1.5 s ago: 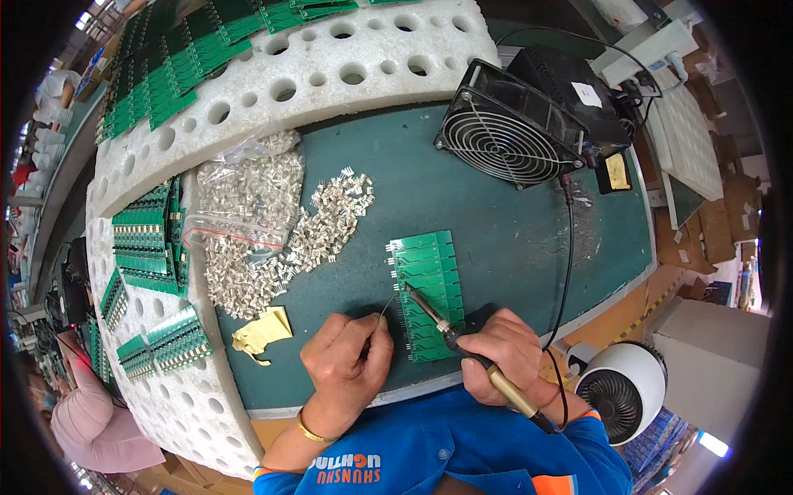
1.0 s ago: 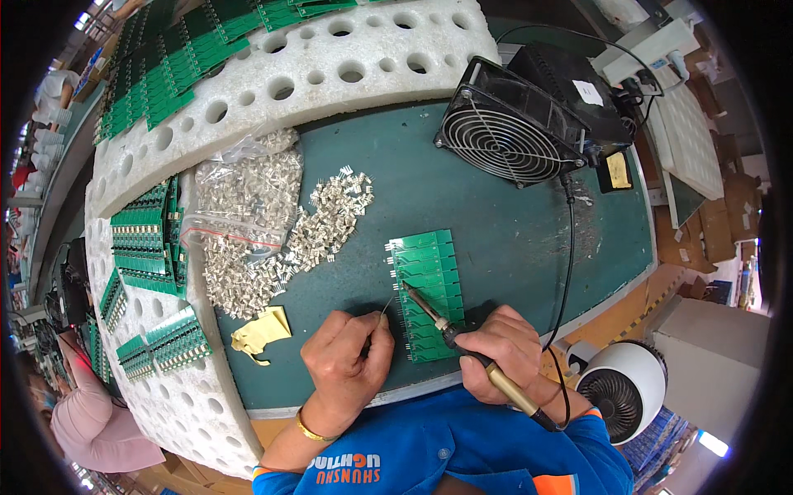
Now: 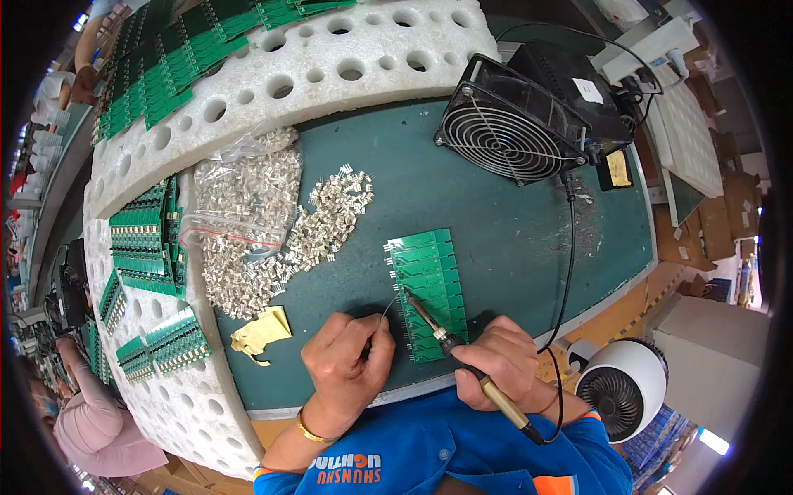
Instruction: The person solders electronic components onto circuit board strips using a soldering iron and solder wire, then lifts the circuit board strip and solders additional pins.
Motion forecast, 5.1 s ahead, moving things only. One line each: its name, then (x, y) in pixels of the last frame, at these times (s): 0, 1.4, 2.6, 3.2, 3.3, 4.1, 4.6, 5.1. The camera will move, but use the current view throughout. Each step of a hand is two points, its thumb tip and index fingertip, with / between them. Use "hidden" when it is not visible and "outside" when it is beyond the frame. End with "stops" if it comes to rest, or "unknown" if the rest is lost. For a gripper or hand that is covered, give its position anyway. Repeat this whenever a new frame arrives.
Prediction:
soldering iron with gold handle: (471, 366) (493, 363) (487, 361) (486, 362) (486, 362) (483, 365) (477, 373) (476, 377)
thin solder wire: (389, 306) (375, 320) (385, 319) (387, 316) stops
right hand: (451, 368)/(458, 348) (473, 368)/(481, 348) (465, 357)/(472, 342) (465, 357)/(469, 343) (465, 358)/(470, 343) (464, 360)/(467, 345) (458, 372)/(465, 351) (452, 385)/(463, 356)

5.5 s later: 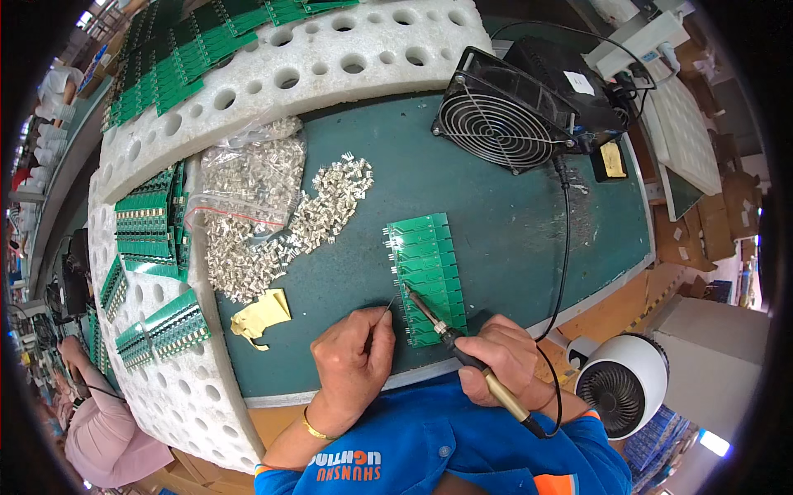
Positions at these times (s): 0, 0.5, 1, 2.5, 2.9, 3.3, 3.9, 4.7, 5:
soldering iron with gold handle: (473, 363) (474, 362) (489, 361) (483, 359) (482, 361) (480, 364) stops
left hand: (385, 314)/(383, 316) (387, 314)/(386, 315) (376, 317)/(373, 319) (388, 327)/(386, 327) (389, 326)/(386, 331) (389, 330)/(386, 333) (390, 332)/(390, 333) (389, 327)/(386, 329) (379, 325)/(376, 330)
right hand: (449, 373)/(459, 340) (450, 370)/(459, 340) (466, 369)/(475, 342) (461, 357)/(466, 339) unknown

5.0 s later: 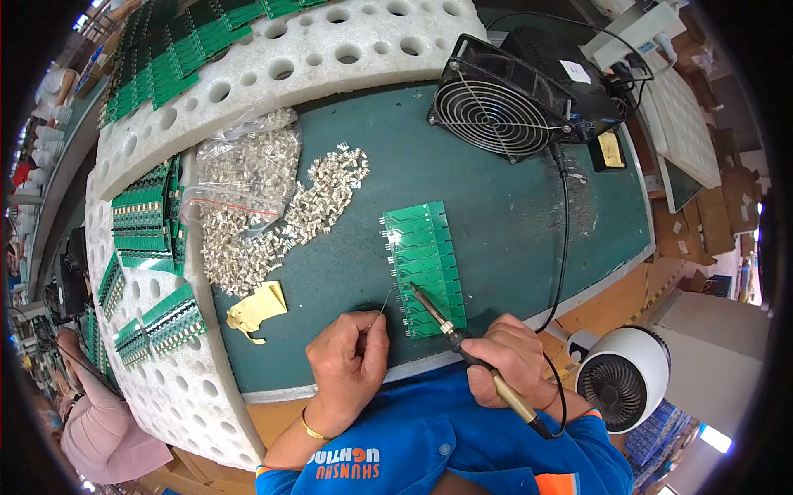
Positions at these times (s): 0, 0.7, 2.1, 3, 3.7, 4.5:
soldering iron with gold handle: (480, 361) (488, 347) (494, 349) (488, 358) (483, 360) (479, 367)
thin solder wire: (385, 302) (370, 312) (381, 318) (396, 317) (398, 315) hidden
left hand: (376, 318)/(374, 323) (359, 329)/(354, 333) (370, 338)/(363, 338) (386, 334)/(383, 333) (388, 332)/(387, 331) unknown

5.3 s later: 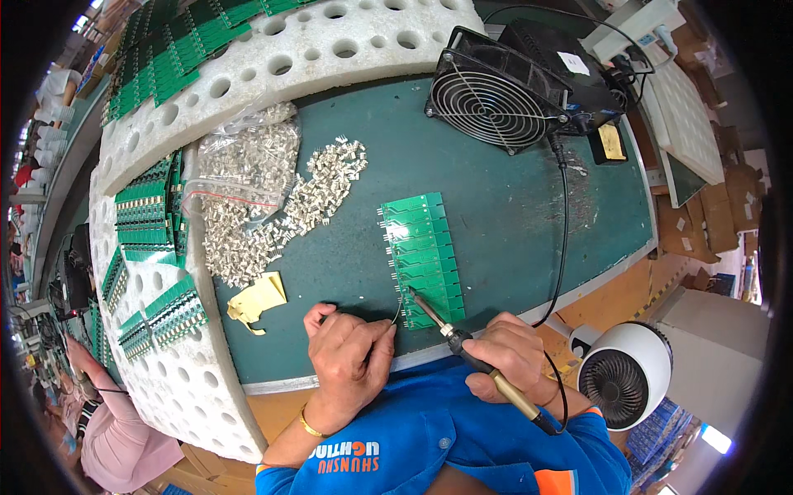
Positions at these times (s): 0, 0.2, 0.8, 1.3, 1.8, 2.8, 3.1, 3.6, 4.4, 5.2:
right hand: (451, 386)/(465, 344) (452, 384)/(465, 341) (447, 389)/(461, 346) (452, 387)/(463, 344) (459, 382)/(470, 346) (466, 361)/(475, 342) (464, 361)/(473, 348) (462, 358)/(470, 348) (459, 360)/(466, 347) (452, 381)/(464, 352)

